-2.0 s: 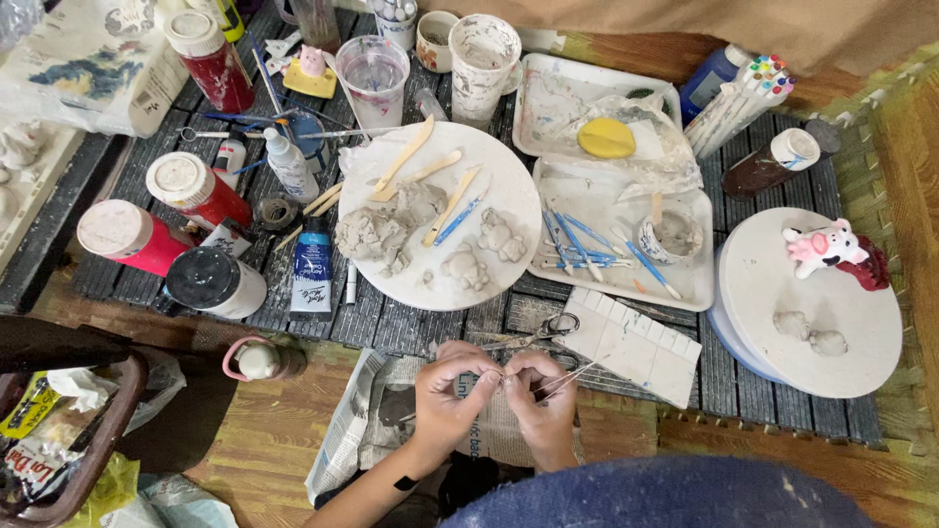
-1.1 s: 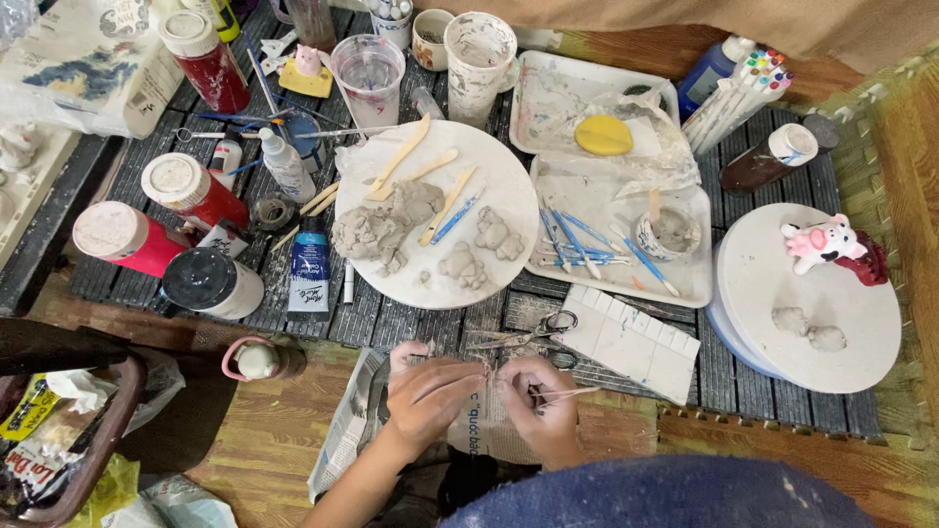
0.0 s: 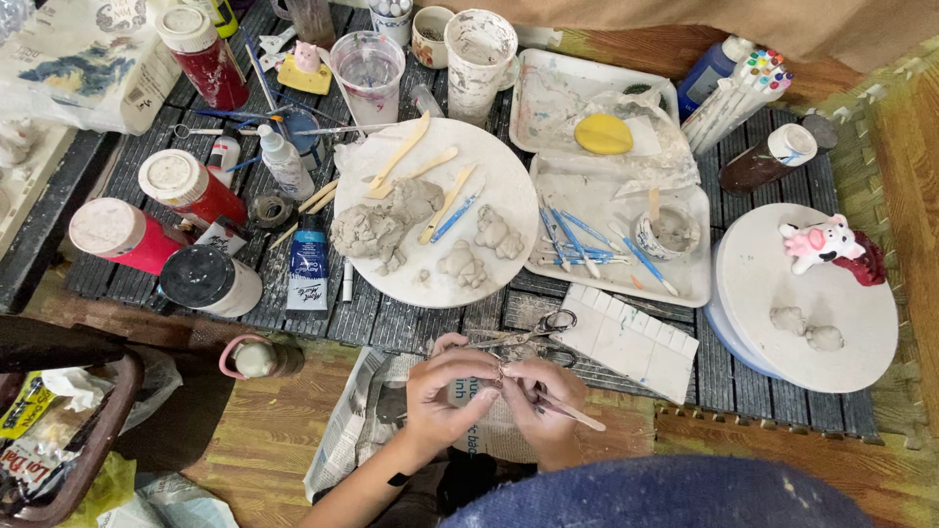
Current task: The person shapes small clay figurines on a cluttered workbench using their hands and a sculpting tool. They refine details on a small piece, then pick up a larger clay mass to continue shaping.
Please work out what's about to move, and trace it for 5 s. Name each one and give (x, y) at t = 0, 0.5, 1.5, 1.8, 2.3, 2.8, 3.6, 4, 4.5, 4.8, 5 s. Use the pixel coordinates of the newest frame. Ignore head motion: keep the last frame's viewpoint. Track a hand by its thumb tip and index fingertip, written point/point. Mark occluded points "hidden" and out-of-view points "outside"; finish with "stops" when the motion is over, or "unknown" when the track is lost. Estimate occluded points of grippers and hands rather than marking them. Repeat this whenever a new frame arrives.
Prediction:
pink sculpting tool: (562, 406) (561, 403) (556, 388) (522, 392) (547, 393) (528, 406) (561, 381) (566, 371) (564, 371) (564, 375) (565, 380)
left hand: (496, 394)/(494, 376) (497, 387)/(492, 372) (494, 373)/(493, 361) (489, 375)/(488, 362) (488, 380)/(492, 369) (489, 381)/(486, 369) (493, 381)/(491, 373) (496, 382)/(495, 372) (490, 375)/(487, 367) stops

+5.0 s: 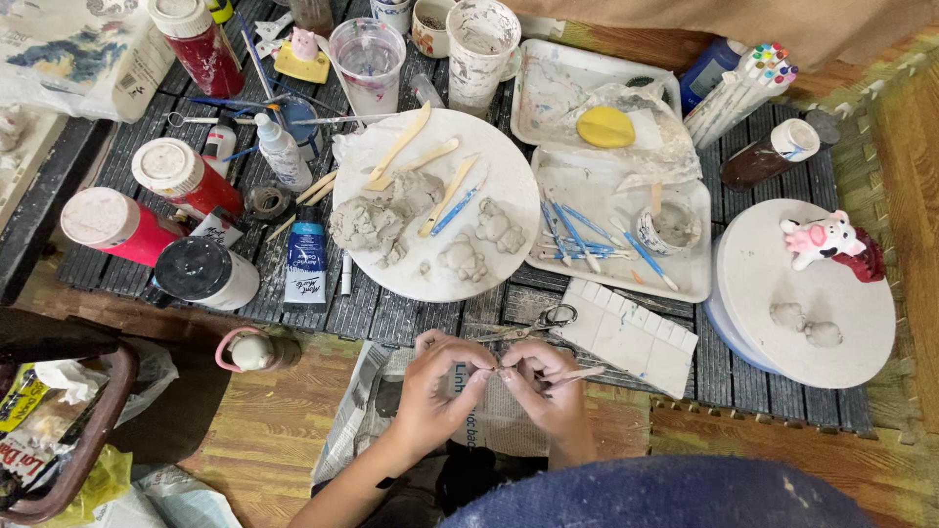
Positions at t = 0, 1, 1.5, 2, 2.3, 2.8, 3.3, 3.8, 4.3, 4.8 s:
pink sculpting tool: (566, 375) (563, 392) (558, 381) (548, 403) (533, 410) (549, 417) (553, 423) (547, 436) (566, 399) (566, 386)
right hand: (504, 370)/(505, 358) (506, 375)/(511, 365) (498, 384)/(503, 376) (500, 370)/(512, 365) (497, 377)/(506, 373) (502, 377)/(519, 380) (509, 383)/(522, 381) (515, 381)/(517, 379) (509, 377)/(515, 363) (506, 374)/(509, 366)

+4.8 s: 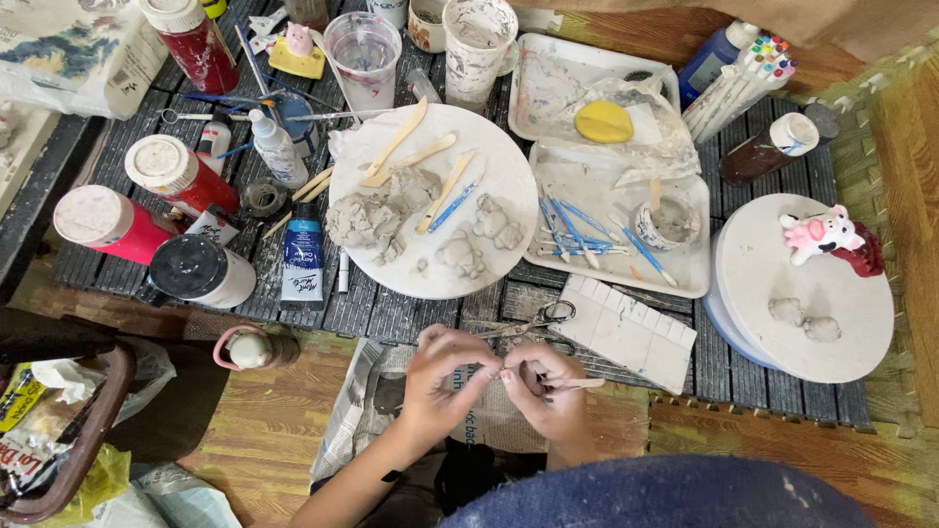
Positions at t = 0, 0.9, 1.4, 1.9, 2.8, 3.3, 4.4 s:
pink sculpting tool: (565, 383) (552, 391) (535, 396) (546, 397) (566, 375) (559, 381) (543, 403)
right hand: (505, 371)/(508, 362) (510, 363)/(514, 354) (511, 354)/(511, 349) (509, 353)/(512, 348) (512, 370)/(532, 359) (515, 364)/(530, 356) (511, 364)/(526, 365)

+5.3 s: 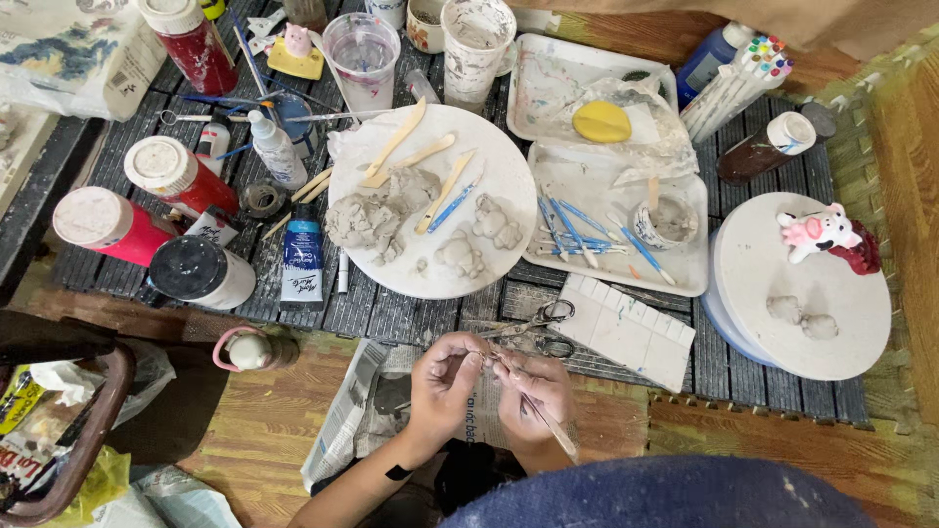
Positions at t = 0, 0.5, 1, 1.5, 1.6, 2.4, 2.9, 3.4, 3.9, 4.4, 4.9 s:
pink sculpting tool: (537, 403) (549, 386) (555, 394) (542, 410) (539, 412) (563, 378) (558, 385) (560, 389) (547, 370) stops
left hand: (477, 359)/(482, 350) (490, 373)/(499, 371) (482, 366)/(488, 361) (487, 366)/(488, 358) (488, 365)/(489, 357) (484, 362)/(484, 353) (487, 364)/(487, 355) (489, 365)/(487, 356) (487, 359)/(485, 349) (476, 355)/(481, 345) (485, 362)/(483, 348)
right hand: (501, 365)/(517, 371) (516, 352)/(533, 353) (514, 372)/(535, 369) (510, 374)/(526, 376) (513, 373)/(526, 377) (524, 362)/(538, 360) (515, 369)/(537, 365) (517, 370)/(538, 368) (521, 355)/(522, 345) (506, 361)/(526, 347) (507, 364)/(525, 352)

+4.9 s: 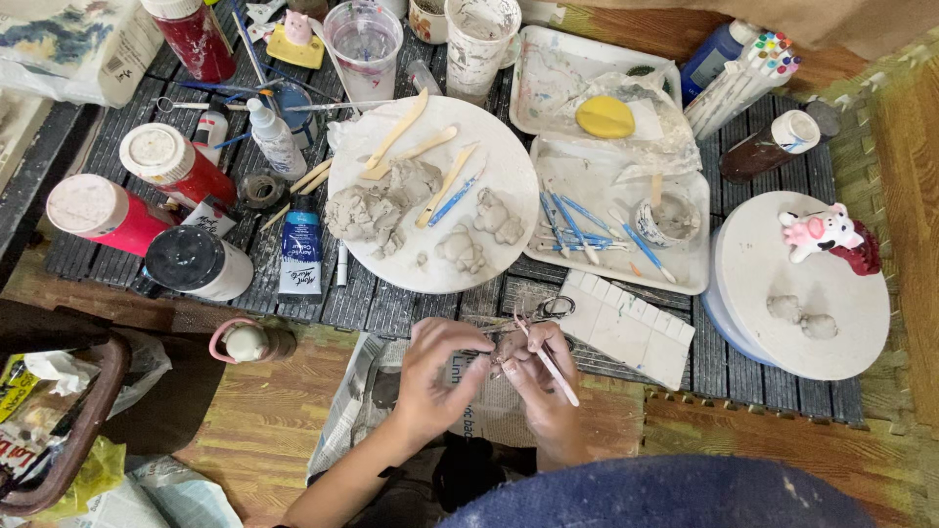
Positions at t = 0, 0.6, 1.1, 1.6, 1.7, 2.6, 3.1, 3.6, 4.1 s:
pink sculpting tool: (547, 362) (552, 363) (550, 389) (534, 391) (534, 390) (547, 365) (546, 362) (547, 358) (565, 356)
right hand: (509, 362)/(528, 349) (510, 361)/(535, 351) (504, 368)/(534, 370) (501, 364)/(526, 375) (503, 365)/(528, 378) (509, 363)/(535, 351) (511, 358)/(533, 348) (512, 355)/(532, 345) (519, 352)/(542, 353)

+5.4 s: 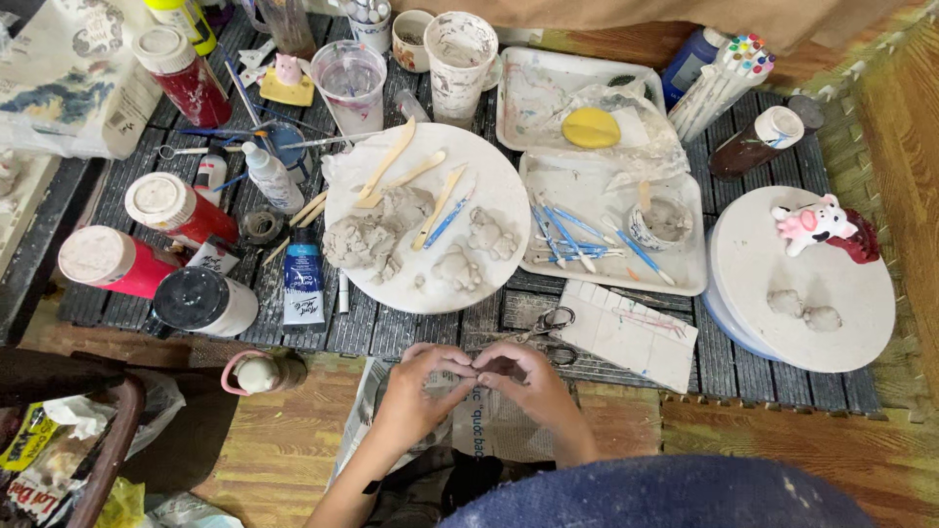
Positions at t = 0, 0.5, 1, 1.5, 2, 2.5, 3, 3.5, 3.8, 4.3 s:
tiny gray clay piece: (477, 373) (477, 363) (486, 350) (487, 287) (493, 279) (492, 278) (492, 279) (492, 282) (488, 284) hidden
left hand: (472, 385)/(464, 361) (469, 369)/(459, 349) (469, 355)/(460, 337) (468, 308)/(440, 259) (465, 307)/(448, 270) (467, 308)/(450, 270) (466, 308)/(450, 271) (466, 306)/(445, 267) stops
right hand: (481, 381)/(479, 368) (480, 372)/(485, 364) (487, 353)/(486, 349) (486, 298)/(492, 274) (490, 289)/(491, 269) (490, 289)/(493, 266) (491, 294)/(492, 267) (491, 288)/(501, 278) (486, 289)/(497, 283) (491, 294)/(494, 280)

